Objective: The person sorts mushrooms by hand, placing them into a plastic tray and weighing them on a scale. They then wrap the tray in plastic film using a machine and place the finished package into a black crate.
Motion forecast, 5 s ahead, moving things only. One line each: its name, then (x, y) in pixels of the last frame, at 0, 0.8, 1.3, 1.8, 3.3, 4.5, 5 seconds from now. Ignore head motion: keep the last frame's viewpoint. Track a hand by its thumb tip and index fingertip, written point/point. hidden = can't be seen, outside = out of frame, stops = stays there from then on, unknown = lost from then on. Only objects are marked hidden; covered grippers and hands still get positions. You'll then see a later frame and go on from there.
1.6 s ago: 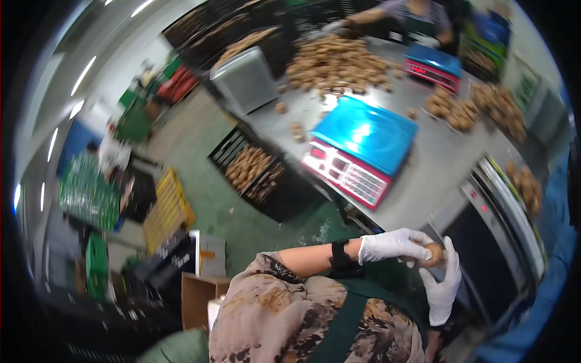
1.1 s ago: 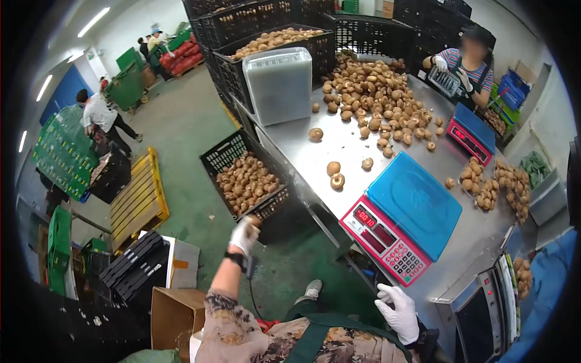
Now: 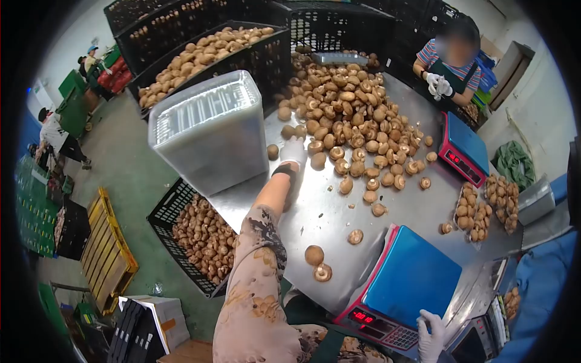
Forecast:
brown mushroom: hidden hidden (429, 272) (302, 211) (384, 167) (496, 353) (517, 325)
brown mushroom: hidden hidden (409, 289) hidden hidden (493, 337) (517, 289)
left hand: (303, 150)/(301, 141) (333, 147)/(337, 155) (427, 263)/(434, 277) (310, 222)/(294, 213) (377, 169)/(375, 162) (489, 343)/(494, 331) (515, 295)/(517, 283)
right hand: (424, 320)/(426, 311) (413, 315)/(414, 309) (416, 351)/(422, 343) (412, 350)/(416, 344) (410, 339)/(415, 333) (491, 355)/(500, 350) (514, 327)/(518, 323)

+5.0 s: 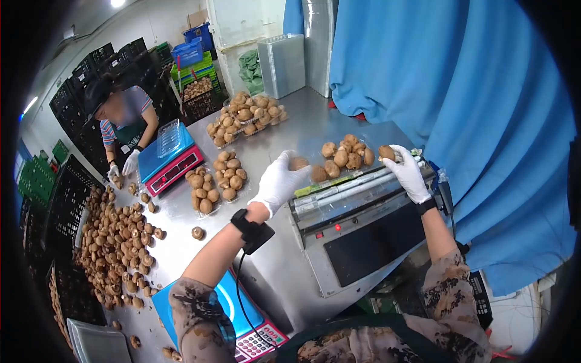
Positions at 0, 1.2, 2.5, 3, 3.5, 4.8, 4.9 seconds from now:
brown mushroom: (387, 153) (361, 150) hidden (365, 150) stops
brown mushroom: (298, 164) (318, 157) (323, 160) stops
left hand: (307, 170)/(295, 158) (326, 154)/(326, 143) (335, 175)/(322, 146) (324, 164)/(305, 142) (331, 164)/(319, 148) (314, 170)/(304, 168) (317, 171)/(307, 168)
right hand: (384, 160)/(387, 149) (372, 146)/(370, 135) (359, 171)/(352, 153) (373, 150)/(370, 135) (376, 153)/(370, 140) (385, 158)/(381, 152) (387, 158)/(383, 152)

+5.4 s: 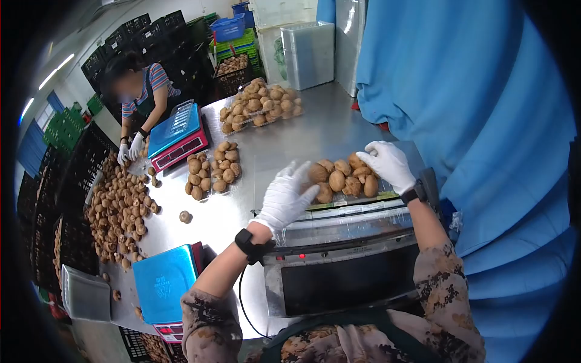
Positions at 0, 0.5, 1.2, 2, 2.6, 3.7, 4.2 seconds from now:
clear plastic tray of mushrooms: (342, 179) (341, 179) (339, 180) (339, 180) (339, 180) (340, 180) (354, 198)
sheet of clear plastic film: hidden hidden (352, 226) (350, 238) (335, 173) (340, 180) (354, 198)
left hand: (314, 188)/(305, 162) (319, 196)/(314, 169) (266, 238)/(256, 241) (283, 264)/(270, 277) (299, 155)/(302, 159) (290, 177)/(287, 182) (294, 181)/(305, 200)
right hand: (362, 156)/(370, 152) (355, 162)/(353, 154) (427, 205)/(434, 211) (427, 246)/(442, 254) (377, 149)/(367, 150) (392, 167)/(390, 180) (415, 177)/(408, 188)

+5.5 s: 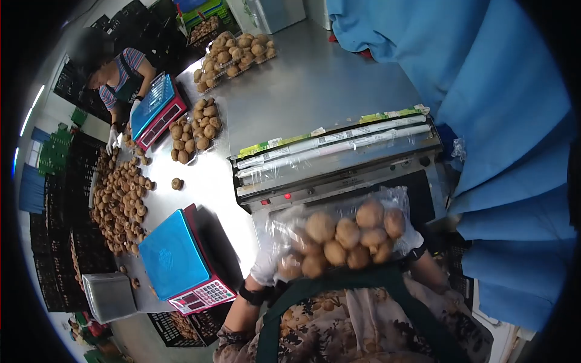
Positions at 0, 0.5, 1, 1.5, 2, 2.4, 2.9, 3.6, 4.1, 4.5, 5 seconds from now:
clear plastic tray of mushrooms: (340, 239) (329, 303) (362, 315) (431, 295) (401, 271) hidden hidden hidden hidden hidden hidden
clear plastic tray of mushrooms: (206, 123) (206, 123) (206, 123) (206, 123) (206, 123) (206, 123) (206, 123) (209, 143) (212, 187) (213, 184) (238, 115)
sheet of clear plastic film: (340, 239) (329, 303) (361, 315) (431, 294) (401, 271) hidden hidden hidden hidden hidden hidden
left hand: (297, 241)/(298, 216) (293, 273)/(316, 260) (342, 275)/(356, 276) (430, 278)/(425, 272) (382, 285)/(381, 285) (346, 277)/(346, 270) (209, 151)/(215, 150) (224, 165)/(231, 163) (230, 217)/(240, 221) (228, 219)/(235, 224) (207, 154)/(212, 164)
right hand: (377, 219)/(368, 222) (381, 289)/(369, 283) (417, 330)/(426, 318) (439, 305)/(433, 300) (405, 274)/(403, 271) (409, 280)/(406, 281) unknown

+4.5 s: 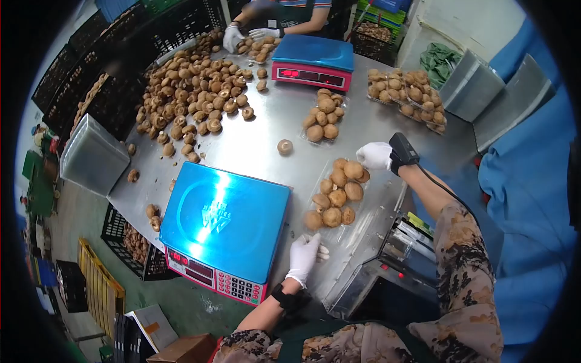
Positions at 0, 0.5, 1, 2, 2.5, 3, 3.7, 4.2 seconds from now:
clear plastic tray of mushrooms: (337, 194) (447, 192) (466, 228) (464, 228) (464, 228) (464, 228) (465, 227) (471, 233)
sheet of clear plastic film: hidden hidden hidden (452, 272) (514, 254) (464, 224) (463, 227) (470, 233)
left hand: (318, 235)/(319, 244) (404, 194)/(395, 204) (445, 211)/(435, 213) (424, 245)/(410, 242) (460, 159)/(457, 189) (455, 186)/(448, 192) (442, 202)/(432, 196) (450, 201)/(439, 217)
right hand: (364, 164)/(363, 164) (482, 200)/(480, 205) (479, 250)/(478, 253) (482, 288)/(477, 293) (539, 287)/(527, 297) (492, 228)/(486, 225) (491, 238)/(483, 245) (497, 243)/(489, 244)

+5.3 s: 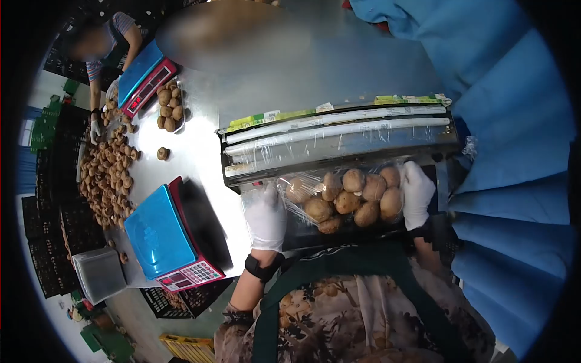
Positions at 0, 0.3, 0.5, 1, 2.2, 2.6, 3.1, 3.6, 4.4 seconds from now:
clear plastic tray of mushrooms: (343, 197) (339, 245) (330, 262) (328, 302) (393, 275) hidden hidden hidden hidden
clear plastic tray of mushrooms: (170, 107) (170, 107) (170, 107) (170, 107) (170, 107) (170, 107) (170, 107) (174, 107) (205, 160)
sheet of clear plastic film: (343, 197) (339, 245) (330, 262) (328, 302) (393, 276) hidden hidden hidden hidden
left hand: (280, 189)/(275, 183) (307, 243)/(318, 224) (288, 256)/(303, 248) (301, 266)/(313, 260) (364, 281)/(362, 282) (369, 280)/(365, 273) (184, 126)/(192, 124) (190, 122)/(195, 122) (224, 191)/(229, 193)
right hand: (403, 169)/(405, 172) (377, 237)/(374, 238) (374, 263)/(369, 263) (366, 326)/(368, 315) (402, 289)/(394, 279) (416, 291)/(413, 285) (533, 286)/(552, 262) (448, 70)/(435, 30) (213, 105)/(218, 98)

